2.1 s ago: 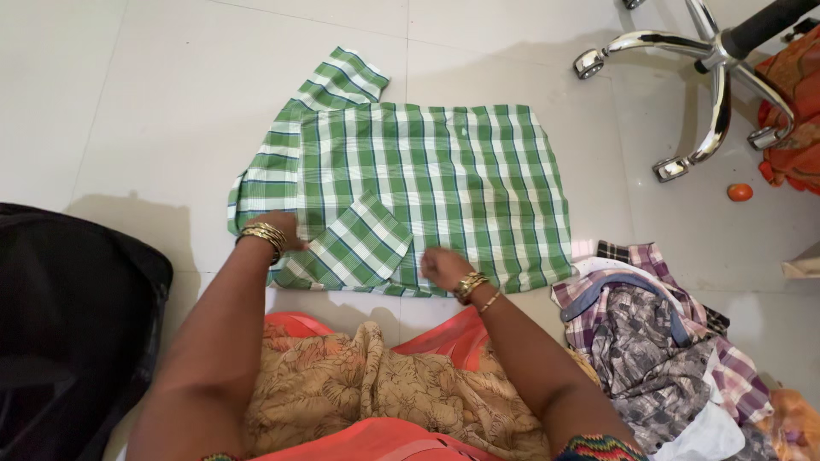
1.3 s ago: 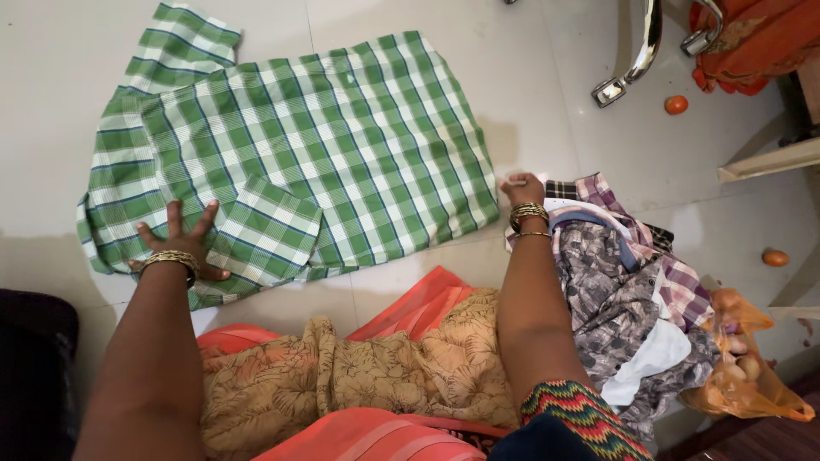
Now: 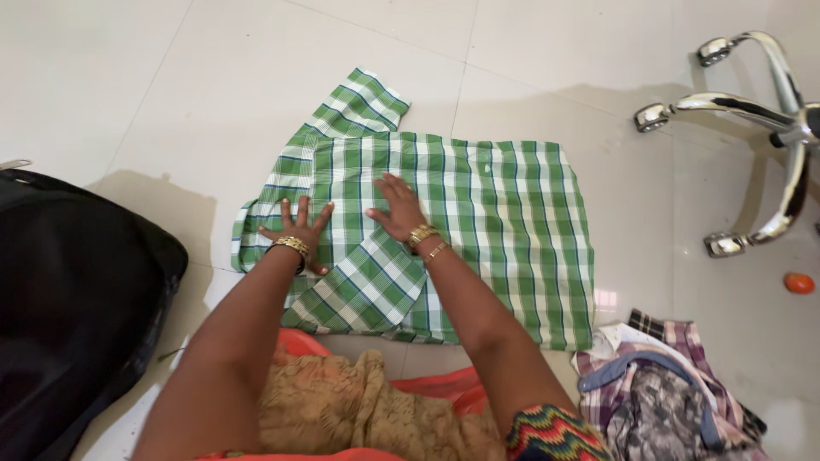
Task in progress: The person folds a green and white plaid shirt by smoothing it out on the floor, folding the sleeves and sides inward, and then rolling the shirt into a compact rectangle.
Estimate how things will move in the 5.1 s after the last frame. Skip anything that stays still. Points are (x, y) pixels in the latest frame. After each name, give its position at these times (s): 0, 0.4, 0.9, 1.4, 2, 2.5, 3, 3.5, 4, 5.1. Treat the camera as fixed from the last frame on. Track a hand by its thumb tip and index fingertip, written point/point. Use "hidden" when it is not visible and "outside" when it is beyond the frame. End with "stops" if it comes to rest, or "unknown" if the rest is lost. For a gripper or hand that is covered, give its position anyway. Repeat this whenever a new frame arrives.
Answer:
green and white plaid shirt: (420, 236) (399, 232) (406, 219) (413, 210) (412, 229) (406, 226) (410, 211) (422, 223) (424, 224) (422, 217)
left hand: (328, 275)/(330, 204) (303, 274)/(309, 200) (324, 85)/(306, 72) (315, 64)/(313, 54) (366, 198)/(349, 162) (368, 195)/(347, 148) (370, 179)/(348, 141) (297, 287)/(309, 246) (282, 309)/(288, 289) (352, 301)/(357, 232)
right hand: (368, 213)/(376, 183) (533, 161)/(553, 151) (490, 194)/(507, 170) (491, 196)/(510, 171) (473, 187)/(487, 170) (565, 155)/(583, 144) (459, 221)/(474, 190) (539, 288)/(563, 262) (565, 338)/(567, 313) (449, 266)/(455, 235)

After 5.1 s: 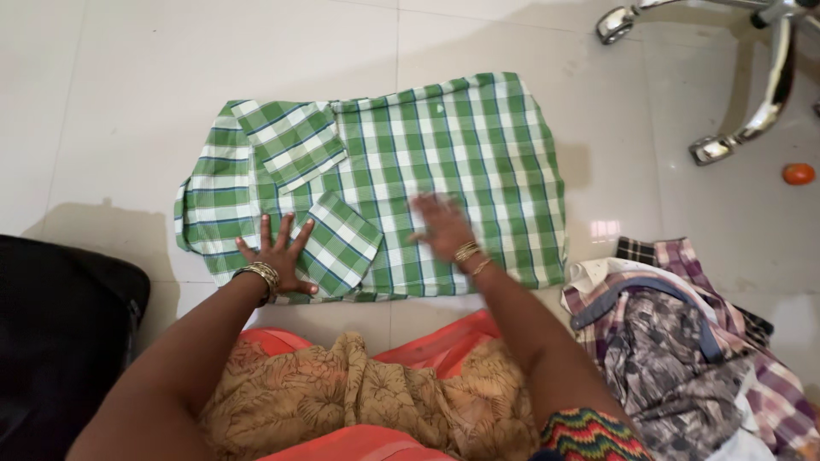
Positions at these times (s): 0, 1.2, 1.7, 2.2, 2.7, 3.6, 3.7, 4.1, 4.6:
left hand: (319, 294)/(310, 223) (254, 66)/(250, 63) (331, 214)/(323, 206) (323, 274)/(318, 270) (312, 231)/(288, 185) (308, 237)/(280, 187) (303, 228)/(275, 186) (273, 194)/(224, 169) (275, 193)/(222, 161)
right hand: (414, 237)/(415, 203) (499, 206)/(521, 183) (500, 206)/(522, 184) (500, 203)/(521, 180) (502, 189)/(521, 167) (496, 201)/(519, 182) (495, 201)/(519, 181) (497, 202)/(523, 182) (495, 190)/(524, 175)

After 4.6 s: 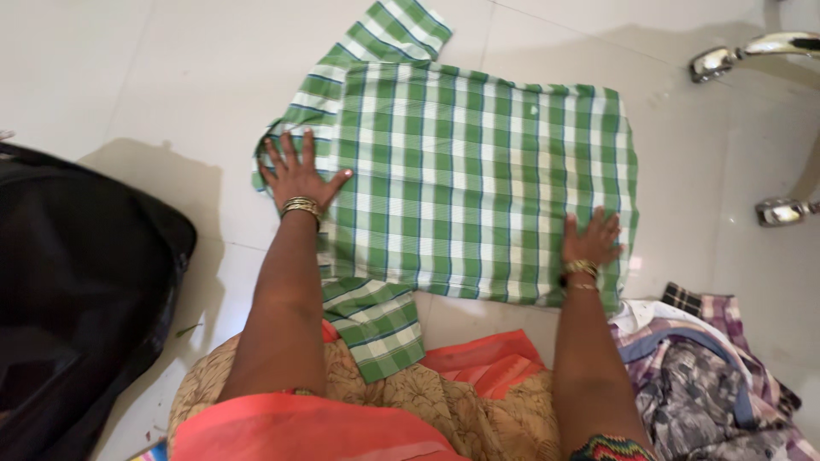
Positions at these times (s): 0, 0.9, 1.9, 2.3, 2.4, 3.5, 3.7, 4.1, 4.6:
green and white plaid shirt: (446, 179) (453, 176) (460, 169) (458, 167) (457, 171) stops
left hand: (352, 173)/(307, 130) (340, 173)/(293, 127) (396, 246)/(389, 187) (394, 251)/(387, 189) (392, 254)/(387, 191) (423, 230)/(402, 178) stops
right hand: (569, 216)/(603, 207) (610, 117)/(645, 107) (457, 250)/(467, 212) (582, 251)/(613, 234) (581, 252)/(612, 234) (589, 233)/(626, 233) (450, 214)/(471, 182) (530, 191)/(550, 166) (470, 232)/(491, 198)

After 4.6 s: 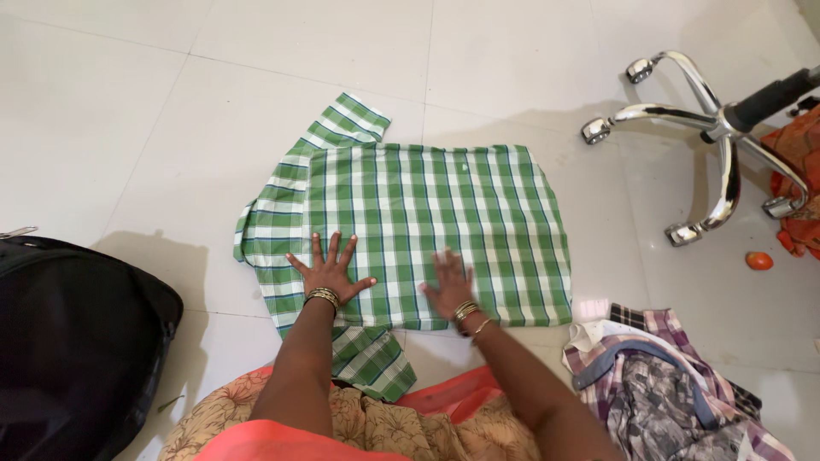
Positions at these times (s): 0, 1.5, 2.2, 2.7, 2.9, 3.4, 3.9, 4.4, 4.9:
green and white plaid shirt: (405, 236) (406, 238) (410, 253) (407, 251) (404, 247) (404, 244) (405, 238) (407, 243) (413, 249)
left hand: (377, 283)/(353, 238) (373, 287)/(353, 243) (274, 300)/(272, 278) (256, 335)/(279, 300) (257, 334)/(277, 297) (273, 307)/(277, 295) (283, 305)/(275, 293) (280, 311)/(271, 303) (330, 298)/(307, 272)
right hand: (421, 285)/(436, 253) (491, 270)/(512, 248) (397, 404)/(377, 382) (390, 392)/(360, 358) (385, 386)/(370, 370) (391, 348)/(388, 347) (425, 299)/(437, 290) (412, 340)/(414, 331) (413, 358)/(418, 354)

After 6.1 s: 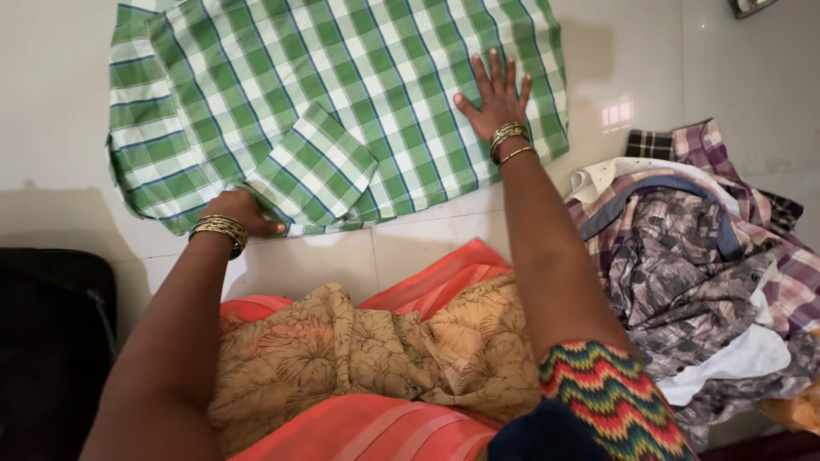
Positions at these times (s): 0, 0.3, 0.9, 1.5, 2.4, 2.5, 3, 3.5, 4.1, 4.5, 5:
green and white plaid shirt: (343, 100) (342, 101) (351, 147) (361, 164) (313, 176) (312, 170) (303, 178) (321, 178) (308, 175) (322, 170) (313, 163)
left hand: (284, 233)/(256, 217) (283, 234)/(256, 221) (292, 262)/(276, 255) (275, 221)/(264, 190) (138, 100)/(186, 114) (113, 94)/(182, 109) (72, 104)/(180, 114) (162, 111)/(176, 127) (229, 142)/(179, 99) (213, 140)/(153, 90) (207, 139)/(143, 89)
right hand: (455, 98)/(476, 57) (481, 164)/(491, 119) (508, 193)/(529, 148) (375, 220)/(363, 162) (326, 134)/(330, 115) (278, 26)/(284, 26) outside/(214, 19) (311, 129)/(310, 124) (272, 144)/(265, 113) (439, 7)/outside (422, 70)/(435, 25)

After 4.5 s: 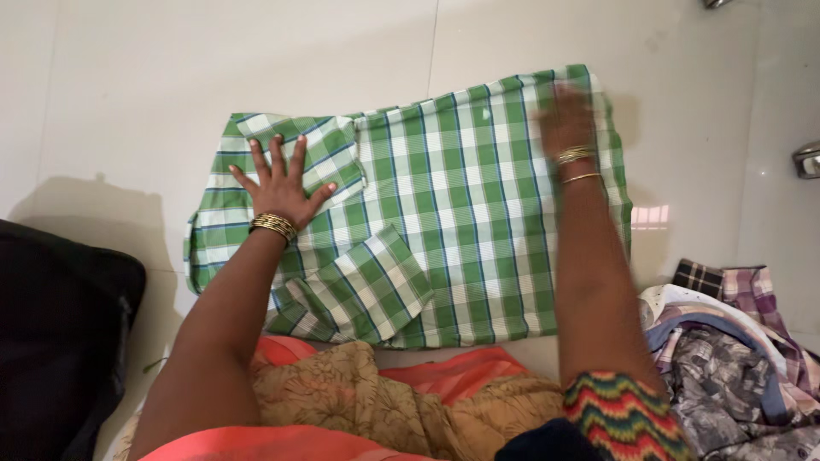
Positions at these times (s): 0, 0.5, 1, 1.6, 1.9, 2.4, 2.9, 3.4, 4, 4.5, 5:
green and white plaid shirt: (410, 228) (411, 222) (412, 203) (414, 217) (410, 217) (399, 206) (399, 205) (398, 198) (406, 194) stops
left hand: (337, 188)/(301, 139) (332, 185)/(294, 137) (334, 167)/(295, 114) (293, 285)/(279, 266) (295, 279)/(285, 263) (280, 281)/(268, 280) (281, 268)/(276, 241) (335, 277)/(330, 227) (342, 275)/(335, 221) (343, 276)/(338, 222) (267, 297)/(267, 269)
right hand: (538, 115)/(550, 100) (521, 165)/(538, 132) (421, 173)/(427, 133) (422, 183)/(430, 147) (409, 195)/(410, 172) (392, 187)/(392, 181) (366, 185)/(375, 169) (471, 205)/(486, 170) (402, 270)/(404, 233) (566, 227)/(593, 201) (577, 308)/(584, 284)

